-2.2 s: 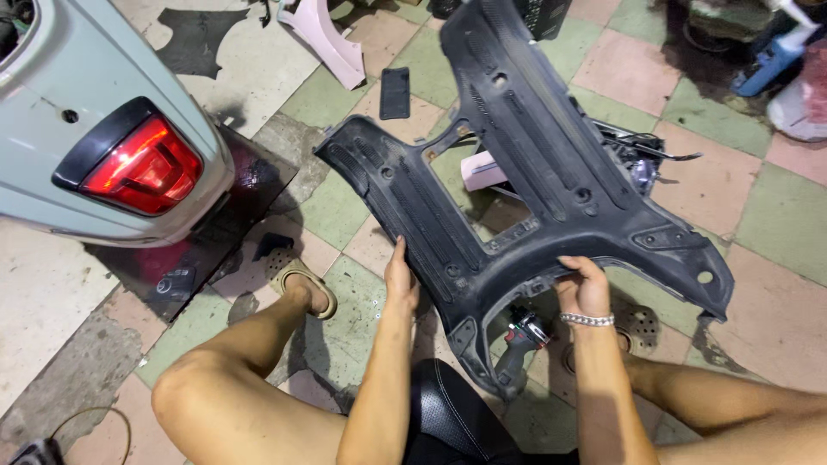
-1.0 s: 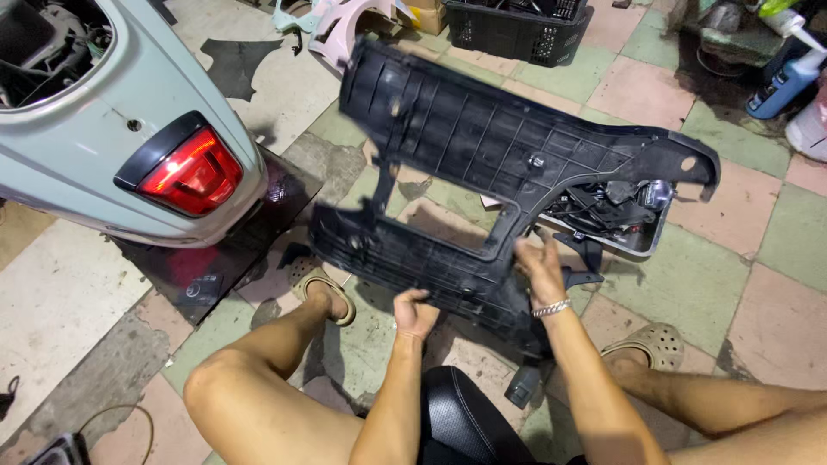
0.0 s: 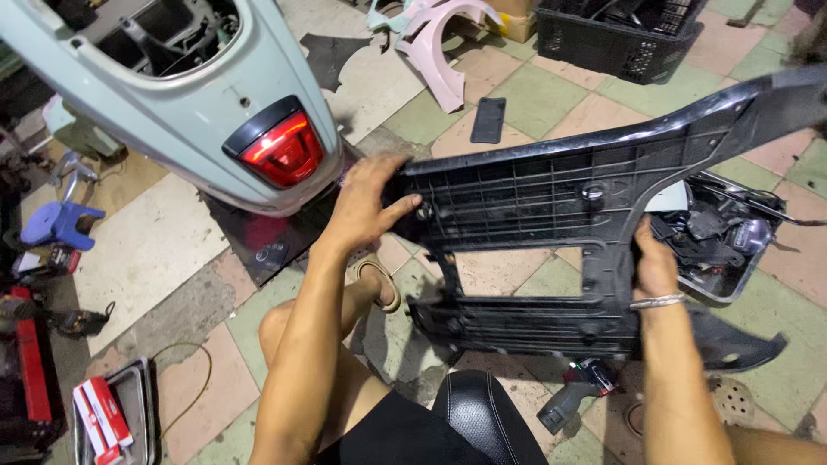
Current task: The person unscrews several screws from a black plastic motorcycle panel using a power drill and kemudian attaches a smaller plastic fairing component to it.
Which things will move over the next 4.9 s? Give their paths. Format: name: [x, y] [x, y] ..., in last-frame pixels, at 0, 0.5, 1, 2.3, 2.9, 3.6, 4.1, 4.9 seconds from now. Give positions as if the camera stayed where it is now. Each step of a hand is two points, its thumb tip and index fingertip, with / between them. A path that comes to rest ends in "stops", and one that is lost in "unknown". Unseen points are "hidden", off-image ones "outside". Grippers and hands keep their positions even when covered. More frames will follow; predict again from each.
black plastic scooter floorboard panel: [581, 239] [518, 219] [499, 214] [555, 242] [543, 285] stops
grey and red cordless drill: [578, 390] [578, 390] [576, 362] [548, 381] [538, 364] [526, 358] [512, 355] [510, 364]
left hand: [414, 198]/[405, 158] [397, 206]/[400, 197] [399, 216]/[400, 211] [423, 244]/[422, 241] [451, 269]/[452, 256] stops
right hand: [645, 220]/[621, 223] [632, 180]/[647, 177] [555, 370]/[591, 383] [514, 391]/[522, 368] [508, 376]/[511, 367] [497, 366]/[505, 357] [490, 355]/[491, 355] [493, 350]/[476, 361]

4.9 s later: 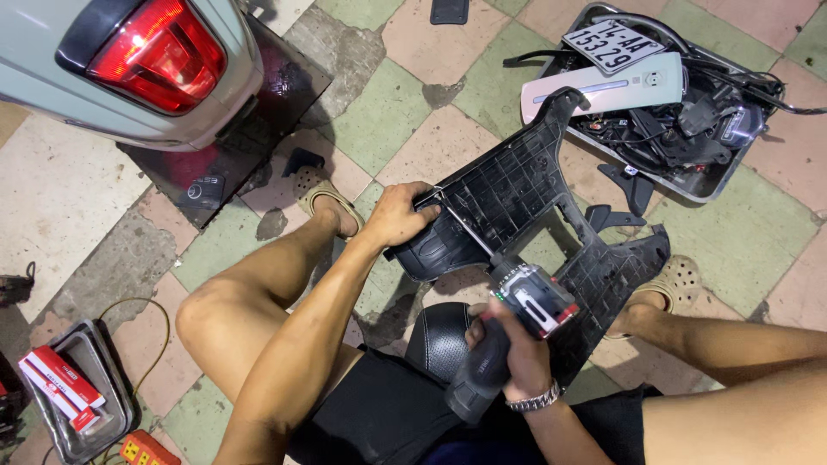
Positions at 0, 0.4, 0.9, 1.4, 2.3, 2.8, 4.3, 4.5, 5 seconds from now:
black plastic scooter floorboard panel: [543, 222] [544, 220] [545, 221] [540, 219] [529, 220] [531, 224] [532, 216] [530, 213] [525, 216]
grey and red cordless drill: [517, 320] [513, 314] [521, 316] [537, 322] [530, 328] [515, 327] [521, 330] [524, 325] [553, 302]
left hand: [436, 211]/[434, 193] [436, 210]/[433, 191] [435, 210]/[433, 193] [437, 213]/[444, 193] [380, 200]/[393, 207] [408, 193]/[418, 209] [391, 185]/[399, 183] [386, 195]/[396, 188] [375, 196]/[375, 203]
right hand: [494, 301]/[475, 313] [475, 316]/[479, 313] [483, 318]/[485, 316] [501, 327]/[500, 319] [495, 340]/[489, 331] [478, 341]/[478, 331] [482, 347]/[481, 330] [487, 340]/[483, 327] [518, 306]/[503, 287]

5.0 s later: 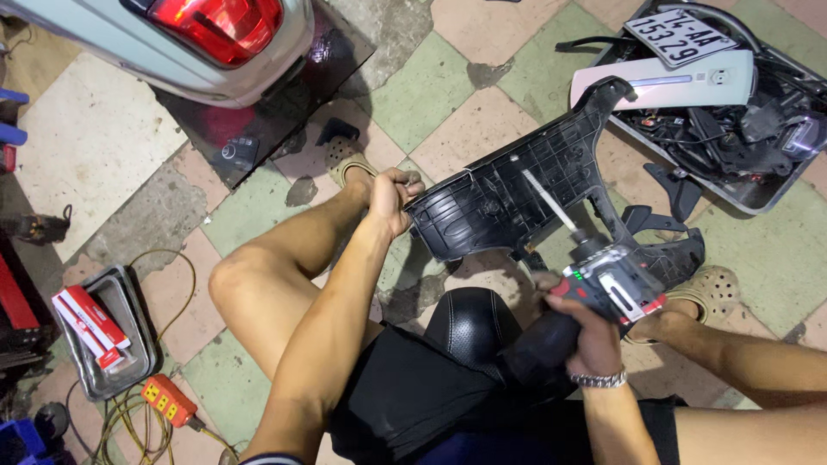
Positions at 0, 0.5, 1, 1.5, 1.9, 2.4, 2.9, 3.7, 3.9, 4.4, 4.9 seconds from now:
black plastic scooter floorboard panel: [569, 207] [577, 218] [585, 211] [585, 211] [567, 221] [569, 218] [566, 215] [563, 219] [564, 222] [564, 220] [573, 216]
grey and red cordless drill: [592, 300] [553, 271] [551, 266] [546, 267] [601, 258] [588, 240] [588, 239] [603, 229] stops
left hand: [412, 171]/[411, 178] [444, 191]/[458, 200] [438, 225]/[434, 229] [468, 116]/[473, 126] [529, 158]/[521, 140] [539, 158]/[525, 139] [535, 161]/[522, 142] [533, 162]/[521, 146] [534, 161]/[524, 145] [534, 159]/[524, 144] [535, 156]/[544, 138]
right hand: [553, 299]/[539, 278] [538, 267]/[523, 247] [532, 264]/[514, 246] [518, 260]/[501, 238] [574, 255]/[561, 246] [565, 239]/[551, 235] [562, 238]/[552, 235] [569, 225]/[570, 228] [568, 228]/[573, 227] [584, 208]/[576, 214] [574, 218]/[572, 222]

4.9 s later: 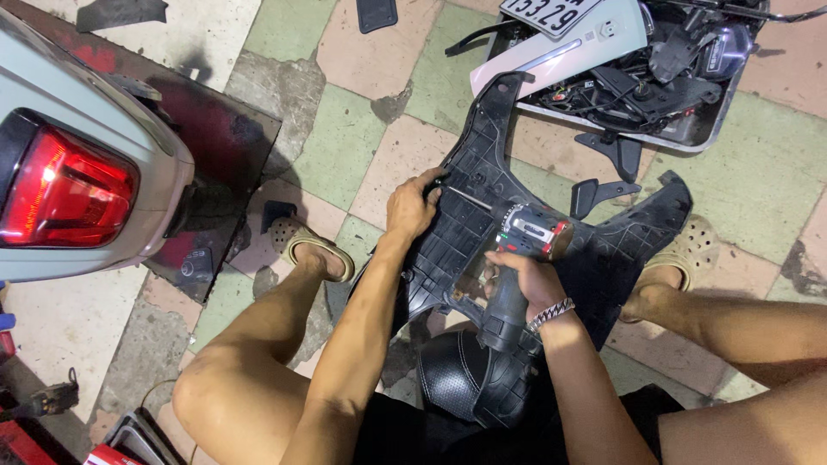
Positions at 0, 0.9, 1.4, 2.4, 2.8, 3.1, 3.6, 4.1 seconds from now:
black plastic scooter floorboard panel: [488, 252] [495, 247] [495, 247] [545, 161] [493, 223] [510, 227] [525, 226] [531, 228]
grey and red cordless drill: [526, 252] [557, 259] [560, 261] [627, 337] [555, 322] [535, 295] [535, 298] [532, 302]
left hand: [440, 192]/[441, 172] [367, 236]/[364, 234] [383, 193]/[385, 200] [375, 110]/[367, 95] [363, 136]/[356, 100] [368, 143]/[369, 110] [372, 143]/[375, 112] [371, 148]/[375, 113]
right hand: [490, 254]/[491, 256] [528, 258]/[521, 263] [532, 262]/[532, 256] [569, 341]/[571, 329] [502, 333]/[500, 307] [481, 310]/[475, 289] [480, 314]/[472, 292] [478, 320]/[478, 292]

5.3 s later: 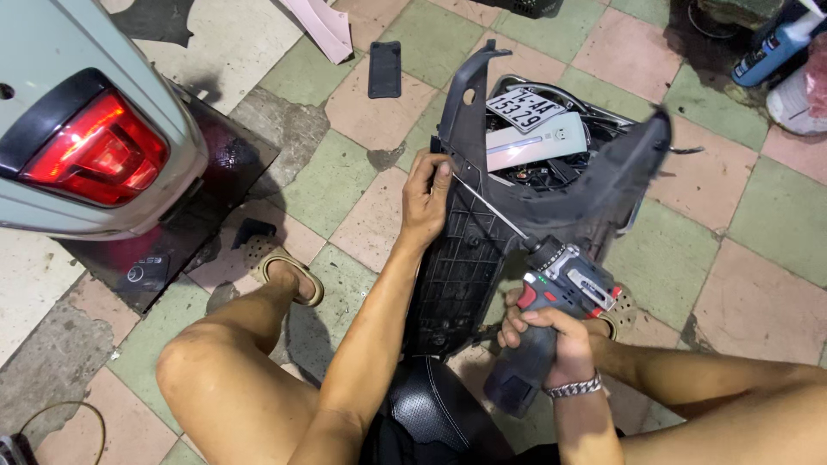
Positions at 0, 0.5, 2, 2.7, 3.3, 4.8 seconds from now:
black plastic scooter floorboard panel: [517, 226] [537, 240] [533, 224] [545, 222] [511, 145] [427, 80]
grey and red cordless drill: [556, 300] [619, 308] [605, 303] [562, 300] [543, 298] [506, 311]
thin silver trim strip: hidden hidden [417, 218] [428, 219] [369, 164] hidden
left hand: [450, 164]/[453, 167] [449, 161]/[452, 163] [406, 277]/[398, 266] [445, 272]/[435, 270] [412, 201]/[410, 201] [409, 247]/[409, 245]
right hand: [534, 314]/[511, 301] [610, 317]/[579, 303] [589, 306]/[571, 296] [544, 303]/[526, 297] [524, 312]/[501, 300] [482, 298]/[470, 297]

